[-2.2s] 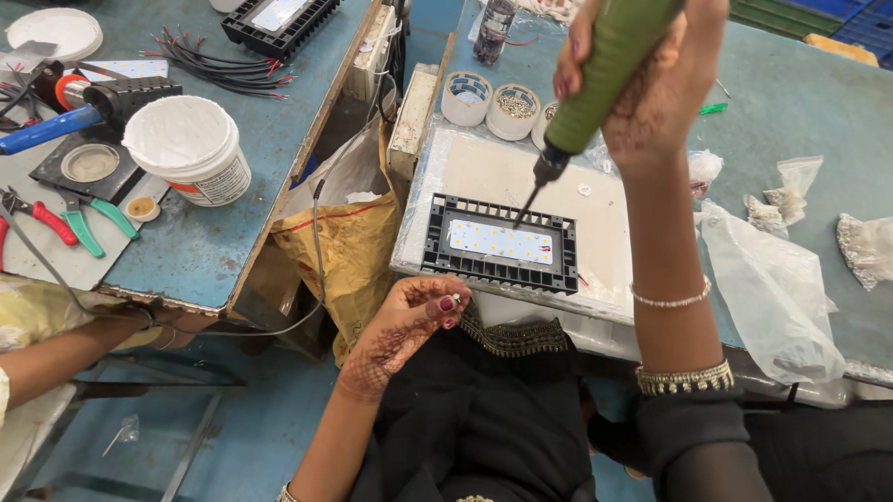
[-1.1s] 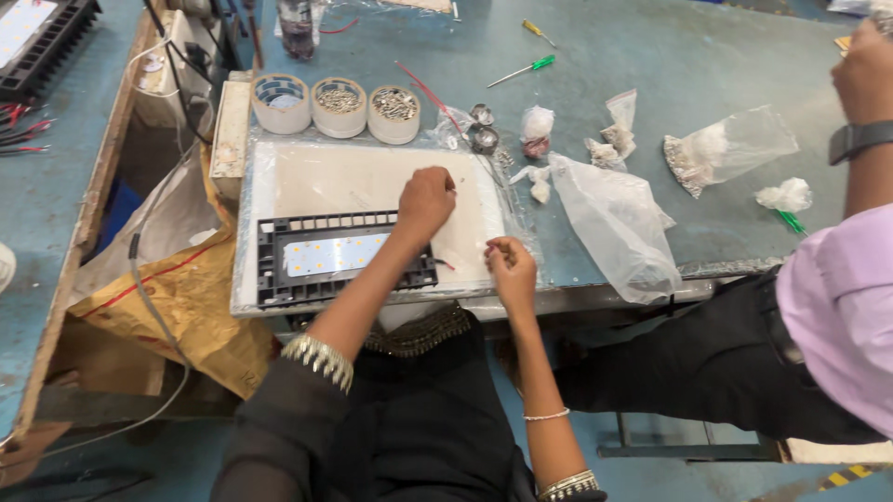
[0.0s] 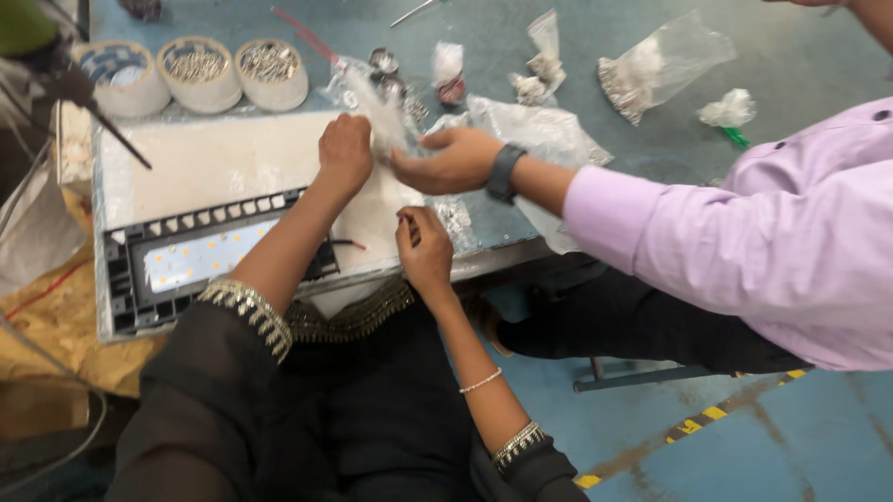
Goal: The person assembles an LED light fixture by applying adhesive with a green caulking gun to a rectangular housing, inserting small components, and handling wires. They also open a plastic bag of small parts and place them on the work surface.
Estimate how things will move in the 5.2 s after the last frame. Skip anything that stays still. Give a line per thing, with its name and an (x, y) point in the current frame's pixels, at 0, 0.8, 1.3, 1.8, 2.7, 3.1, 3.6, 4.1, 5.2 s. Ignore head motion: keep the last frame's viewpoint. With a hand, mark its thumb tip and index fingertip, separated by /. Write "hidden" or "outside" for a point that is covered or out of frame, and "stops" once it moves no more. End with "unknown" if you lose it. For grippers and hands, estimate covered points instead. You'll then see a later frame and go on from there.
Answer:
clear plastic bag of small screws: (384, 119) (403, 130) (427, 139) (391, 239) (392, 276) (398, 289) (403, 296) (417, 295) (411, 290)
left hand: (360, 139)/(361, 140) (393, 128)/(382, 111) (406, 127)/(422, 127) (369, 252)/(386, 241) (412, 353)/(386, 291) (404, 362)/(390, 300) (395, 369)/(385, 298) (387, 372)/(387, 299) (383, 356)/(382, 279)
right hand: (401, 222)/(400, 215) (402, 218)/(402, 211) (488, 190)/(462, 167) (467, 302)/(442, 263) (469, 333)/(460, 297) (485, 332)/(475, 303) (480, 343)/(471, 294) (476, 340)/(472, 296) (482, 332)/(470, 296)

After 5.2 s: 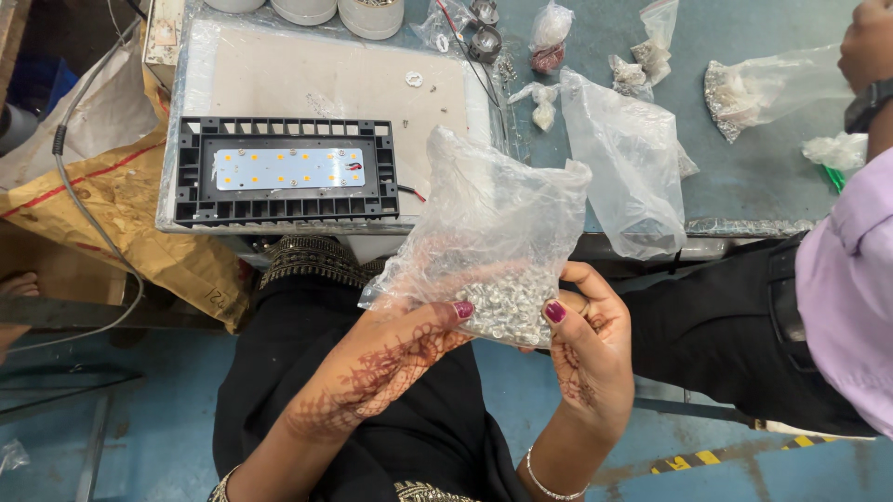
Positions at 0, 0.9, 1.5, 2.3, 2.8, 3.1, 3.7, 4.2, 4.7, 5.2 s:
clear plastic bag of small screws: (491, 248) (482, 251) (538, 151) (525, 144) (518, 135) (530, 121) (537, 109) (549, 122) (542, 121) (540, 121)
pinch of small metal screws: hidden hidden hidden hidden hidden hidden hidden hidden (572, 117) (560, 54)
left hand: (461, 307)/(466, 229) (440, 271)/(459, 218) (536, 148)/(538, 123) (519, 156)/(514, 123) (504, 145)/(506, 138) (505, 151)/(504, 140) (501, 154)/(501, 141) (502, 159)/(502, 146) stops
right hand: (556, 310)/(546, 270) (562, 303)/(532, 277) (575, 160)/(572, 150) (531, 154)/(525, 143) (515, 142)/(516, 147) (524, 140)/(533, 133) (530, 128)/(537, 121) (556, 102)/(547, 104) (562, 93)/(554, 97) (550, 32)/(546, 32)

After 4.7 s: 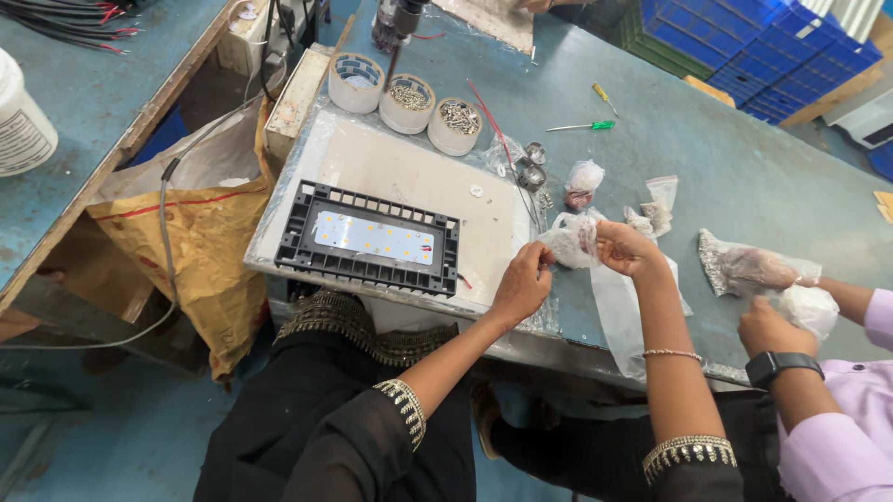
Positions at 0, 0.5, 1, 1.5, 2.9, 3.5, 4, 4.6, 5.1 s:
pinch of small metal screws: (592, 243) (596, 191) (474, 199) (467, 215) stops
small screw with white washer: hidden hidden hidden hidden hidden (492, 233) (503, 225) stops
left hand: (545, 269)/(547, 259) (548, 268)/(552, 259) (555, 267)/(554, 261) (553, 276)/(553, 266) (549, 267)/(545, 252) (478, 214)/(479, 214) (484, 212)/(486, 205) (478, 219)/(488, 197) (479, 217)/(486, 194)
right hand: (595, 224)/(587, 226) (602, 181)/(598, 180) (464, 211)/(464, 208) (476, 208)/(463, 203) (489, 201)/(491, 199) (499, 238)/(492, 228) (503, 230)/(505, 230) stops

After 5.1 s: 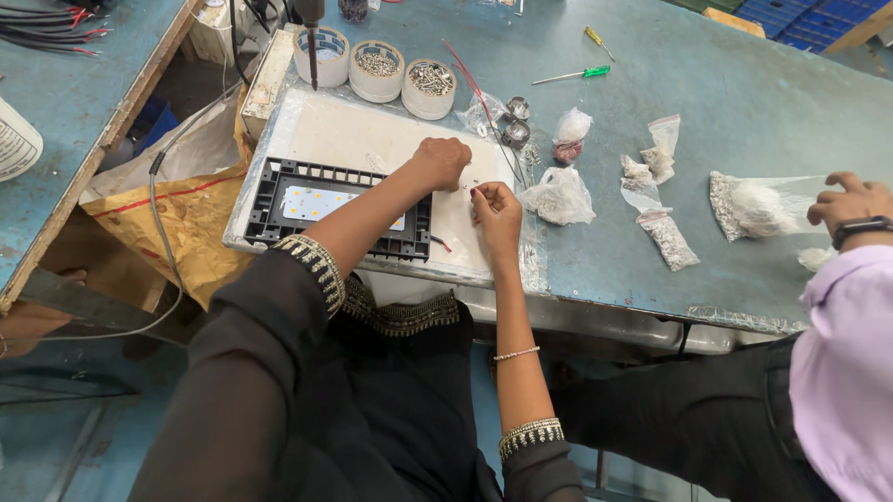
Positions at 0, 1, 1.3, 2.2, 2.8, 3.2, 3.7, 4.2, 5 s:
green electric screwdriver: (310, 14) (310, 14) (310, 14) (310, 14) (310, 14) outside outside (300, 1) (321, 9)
small screw with white washer: (474, 187) (416, 243) (399, 242) (342, 252) (294, 259) (249, 234) (269, 221) (267, 228) (272, 220)
left hand: (452, 183)/(457, 160) (402, 241)/(412, 239) (386, 244)/(396, 239) (330, 265)/(326, 252) (283, 268)/(287, 258) (244, 238)/(246, 234) (264, 228)/(264, 214) (265, 239)/(260, 221) (271, 226)/(266, 213)
right hand: (474, 192)/(475, 192) (425, 246)/(423, 238) (406, 248)/(408, 239) (353, 256)/(352, 248) (301, 261)/(302, 251) outside outside outside/(179, 10) (271, 4)/(217, 23)

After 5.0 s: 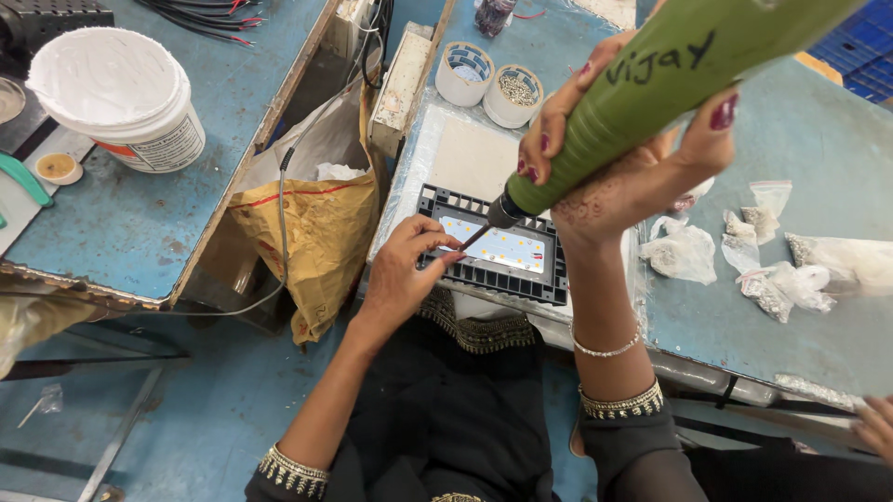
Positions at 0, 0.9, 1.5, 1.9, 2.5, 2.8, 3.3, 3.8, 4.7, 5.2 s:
green electric screwdriver: (645, 86) (583, 96) (582, 107) (583, 103) (588, 112) (618, 59) (589, 56) (585, 66) (667, 74) (662, 91)
left hand: (457, 258)/(453, 244) (435, 259)/(452, 242) (419, 230)/(416, 195) (419, 230)/(418, 193) (415, 231)/(415, 191) (416, 230)/(417, 189) (415, 230)/(418, 190) (414, 231)/(422, 194) (414, 232)/(423, 198) (415, 236)/(426, 202)
right hand: (736, 129)/(588, 103) (629, 122)/(533, 109) (612, 139)/(523, 125) (591, 144)/(525, 125) (501, 142)/(522, 128) (541, 85)/(556, 74) (522, 88)/(536, 79) (506, 88)/(538, 85) (579, 101)/(592, 101) (582, 115)/(593, 119)

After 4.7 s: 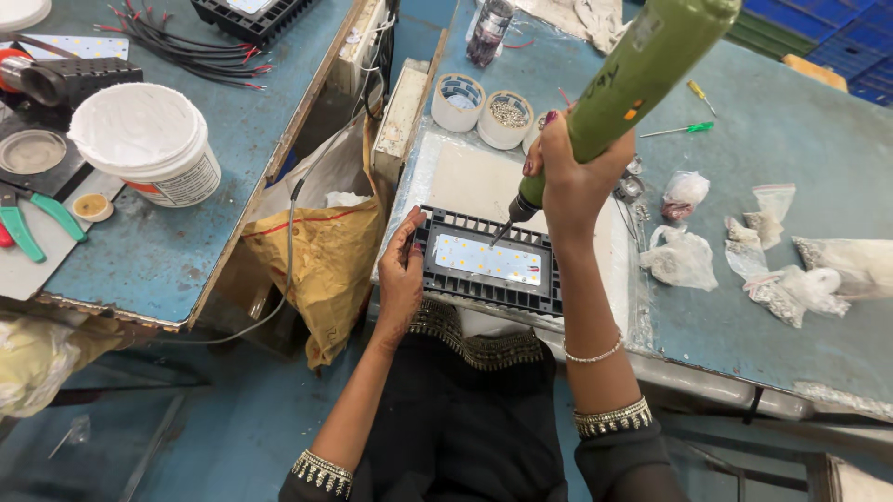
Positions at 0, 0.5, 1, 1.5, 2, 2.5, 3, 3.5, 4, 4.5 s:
green electric screwdriver: (628, 86) (627, 102) (635, 107) (640, 110) (636, 110) (630, 103) (652, 121) (652, 142) (649, 140) (633, 144)
right hand: (550, 116)/(562, 115) (555, 128)/(567, 132) (559, 132)/(572, 132) (563, 130)/(573, 132) (556, 133)/(568, 133) (552, 131)/(560, 129) (560, 156)/(573, 151) (561, 168)/(574, 165) (559, 165)/(572, 161) (548, 188)/(567, 160)

